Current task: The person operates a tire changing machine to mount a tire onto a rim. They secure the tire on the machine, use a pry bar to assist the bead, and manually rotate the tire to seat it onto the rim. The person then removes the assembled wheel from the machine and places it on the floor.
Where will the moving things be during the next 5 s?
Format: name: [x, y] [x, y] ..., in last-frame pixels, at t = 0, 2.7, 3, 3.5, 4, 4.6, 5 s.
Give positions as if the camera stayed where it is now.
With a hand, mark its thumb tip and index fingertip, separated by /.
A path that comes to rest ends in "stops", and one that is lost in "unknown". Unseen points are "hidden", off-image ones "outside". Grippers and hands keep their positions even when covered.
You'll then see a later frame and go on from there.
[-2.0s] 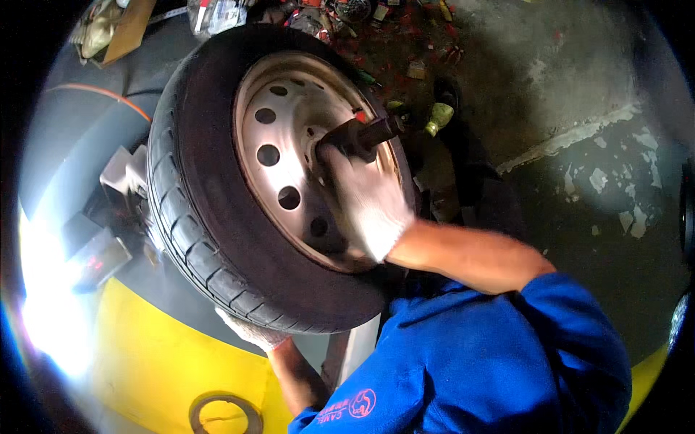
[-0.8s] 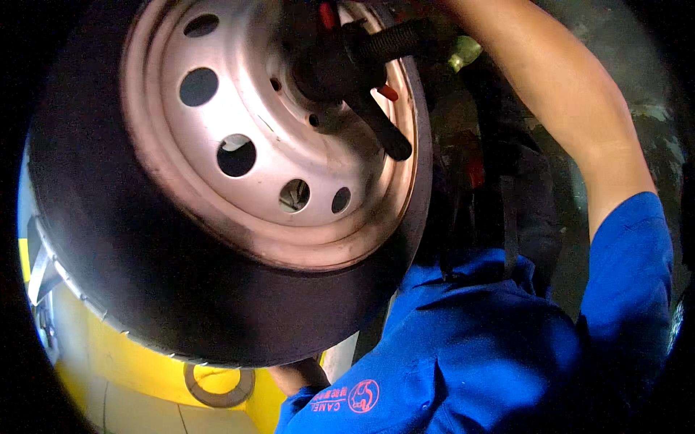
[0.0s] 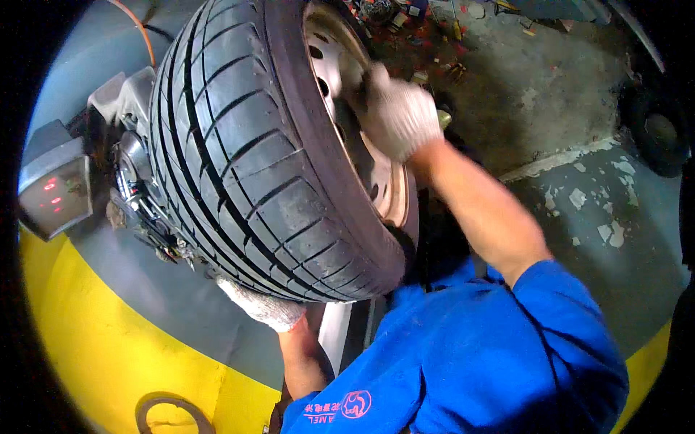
new tire on silver steel rim: [282, 152] [318, 128] [337, 111] [304, 132] [339, 115] [316, 136] [322, 135]
blue and green tire label: hidden hidden hidden [216, 22] [331, 120] hidden hidden
left hand: [232, 278]/[218, 254] [353, 243]/[324, 232] [343, 227]/[348, 221] [281, 252]/[256, 245] [375, 235]/[370, 226] [275, 251]/[262, 234] [291, 261]/[276, 242]
right hand: [353, 95]/[377, 81] [395, 90]/[393, 97] [373, 104]/[366, 120] [374, 132]/[374, 136] [377, 85]/[358, 106] [378, 122]/[375, 135] [387, 103]/[384, 115]

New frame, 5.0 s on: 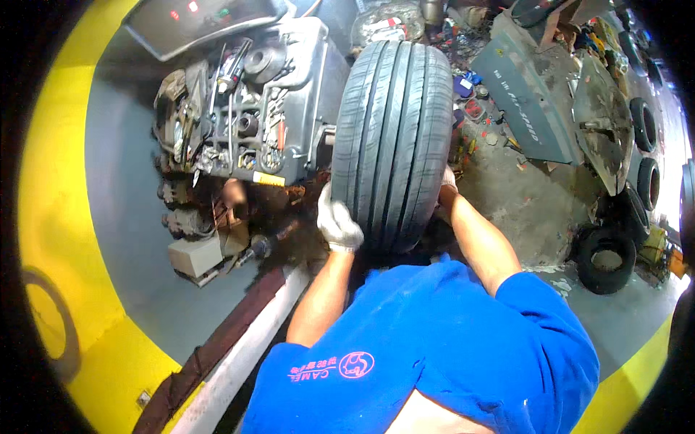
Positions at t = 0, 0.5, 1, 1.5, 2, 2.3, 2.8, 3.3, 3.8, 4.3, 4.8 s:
new tire on silver steel rim: [392, 146] [414, 149] [393, 162] [383, 166] [384, 162] [387, 156] [381, 158] [393, 157] [383, 187] [383, 187] [392, 160]
blue and green tire label: hidden hidden [400, 116] [379, 212] [380, 201] [384, 201] [380, 196] [350, 265] [356, 206] [392, 200] [292, 245]
left hand: [336, 203]/[329, 187] [331, 221]/[333, 221] [346, 185]/[340, 163] [370, 168]/[375, 144] [395, 143]/[385, 133] [393, 150]/[384, 144] [395, 133]/[397, 129] [318, 293]/[328, 293] [352, 156]/[352, 131] [373, 213]/[383, 207] [274, 244]/[288, 236]
right hand: [428, 155]/[417, 164] [473, 149]/[465, 154] [441, 113]/[470, 118] [427, 147]/[459, 138] [429, 140]/[459, 135] [430, 133]/[457, 131] [433, 118]/[454, 121] [450, 82]/[458, 91] [376, 224]/[381, 212] [439, 196]/[450, 194] [439, 149]/[462, 138]

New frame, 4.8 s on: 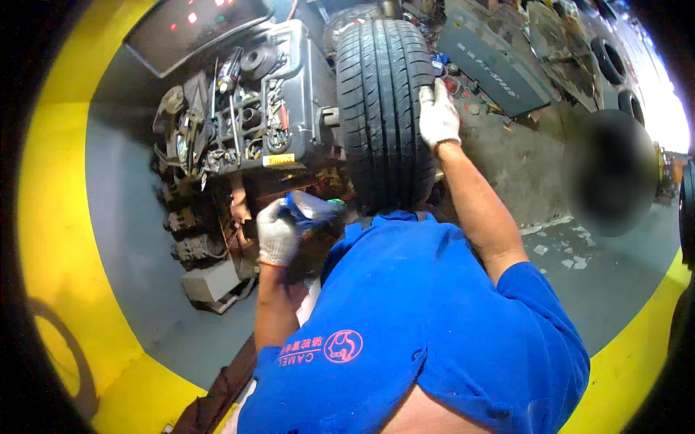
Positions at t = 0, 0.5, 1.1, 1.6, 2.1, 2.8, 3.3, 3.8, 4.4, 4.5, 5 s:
blue and green tire label: [311, 209] [278, 232] [282, 268] [298, 288] [270, 208] [510, 197] [576, 190] [617, 149] [665, 180] [662, 172] hidden
left hand: [292, 211]/[305, 200] [279, 230]/[274, 223] [283, 271]/[277, 266] [283, 291]/[283, 290] [264, 217]/[259, 218] [492, 202]/[492, 191] [572, 187]/[569, 189] [615, 145]/[611, 147] [619, 85]/[618, 95] [620, 76]/[618, 84] [619, 48]/[620, 55]
right hand: [424, 88]/[440, 81] [353, 182]/[354, 155] [269, 22]/[268, 15] [240, 34]/[243, 26] [354, 219]/[352, 211] [517, 214]/[521, 194] [576, 201]/[584, 188] [621, 154]/[629, 144] [661, 180]/[666, 188] [663, 177]/[667, 185] [637, 112]/[636, 116]

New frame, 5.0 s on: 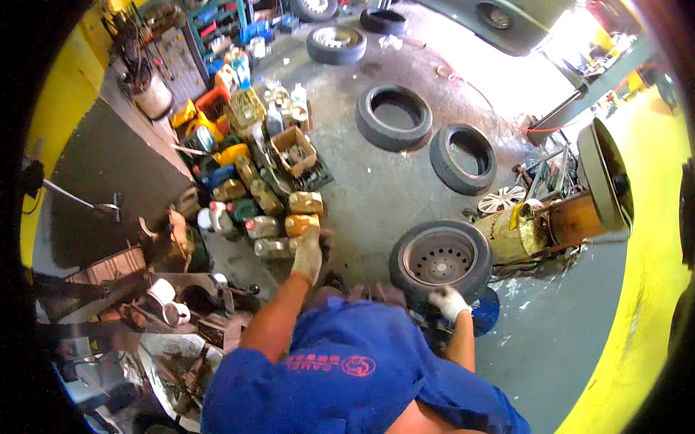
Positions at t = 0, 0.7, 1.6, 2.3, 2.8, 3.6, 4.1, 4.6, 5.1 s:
worn black tire without rim: [394, 117] [394, 117] [397, 92] [434, 65] [465, 100] [532, 62] stops
worn black tire without rim: [463, 158] [463, 158] [463, 158] [463, 158] [459, 154] [449, 102] [429, 68] [451, 89] [419, 47]
left hand: [315, 222]/[328, 235] [329, 116]/[340, 117] [373, 116]/[369, 125] [424, 50]/[418, 54] [408, 100]/[404, 102] [435, 82]/[428, 84] [410, 65]/[409, 67] [407, 66]/[405, 68] [368, 109]/[370, 116]
right hand: [432, 295]/[438, 290] [391, 116]/[393, 120] [405, 87]/[399, 97] [428, 70]/[430, 66] [473, 121]/[480, 126] [467, 100]/[462, 99] [434, 66]/[436, 64] [471, 66]/[471, 62] [393, 87]/[392, 92]

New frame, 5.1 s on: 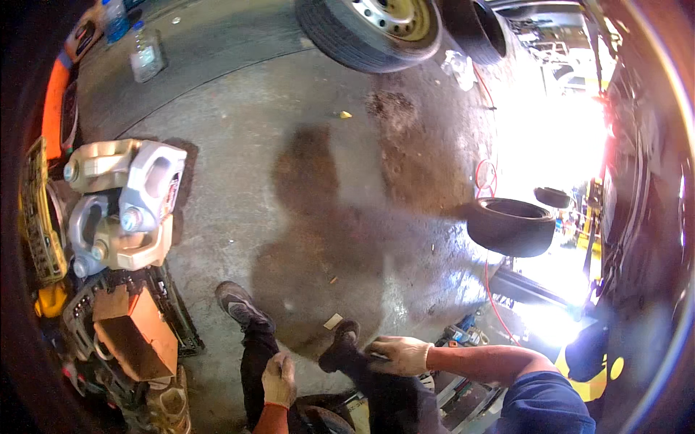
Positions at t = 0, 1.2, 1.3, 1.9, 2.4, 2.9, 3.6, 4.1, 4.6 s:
worn black tire without rim: [510, 226] [520, 63] [520, 63] [520, 63] [520, 63] [520, 63] [520, 63] hidden hidden
worn tire on steel rim: [371, 24] [356, 15] [355, 14] [349, 26] [320, 65] [405, 13] [456, 86] [440, 187] [430, 253]
left hand: [286, 360]/[285, 357] [331, 60]/[333, 76] [325, 65]/[329, 81] [268, 54]/[266, 73] [186, 102]/[171, 116] outside [475, 122]/[429, 59] [430, 280]/[400, 207] [350, 335]/[333, 298]
right hand: [372, 367]/[363, 350] [354, 4]/[353, 2] [355, 3]/[352, 1] [343, 10]/[346, 18] [323, 32]/[318, 48] [470, 16]/[443, 24] [513, 115]/[504, 115] [462, 273]/[465, 255] [503, 230]/[504, 217]

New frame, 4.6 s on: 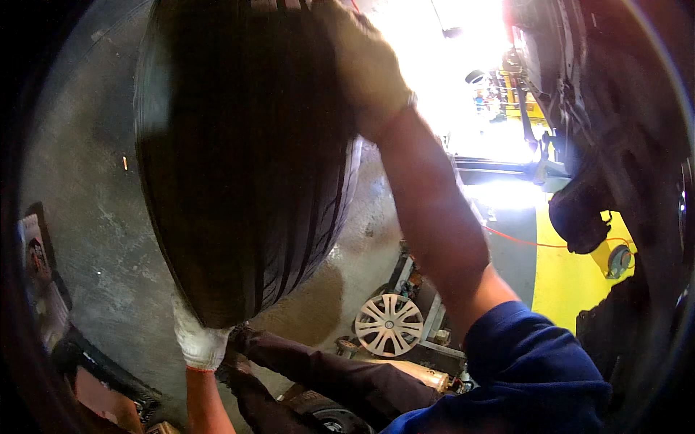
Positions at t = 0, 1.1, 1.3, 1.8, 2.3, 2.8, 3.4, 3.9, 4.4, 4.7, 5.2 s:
worn tire on steel rim: [250, 152] [288, 358] [294, 379] [296, 398] [315, 431] outside outside outside outside outside outside
left hand: [233, 318]/[185, 280] outside/[263, 433] outside [283, 433]/[276, 421] outside/[334, 417] outside outside outside outside outside outside
right hand: [324, 38]/[327, 25] [347, 364]/[343, 358] [383, 294]/[373, 287] [321, 371]/[313, 354] [383, 412]/[369, 417] outside outside outside outside outside unknown

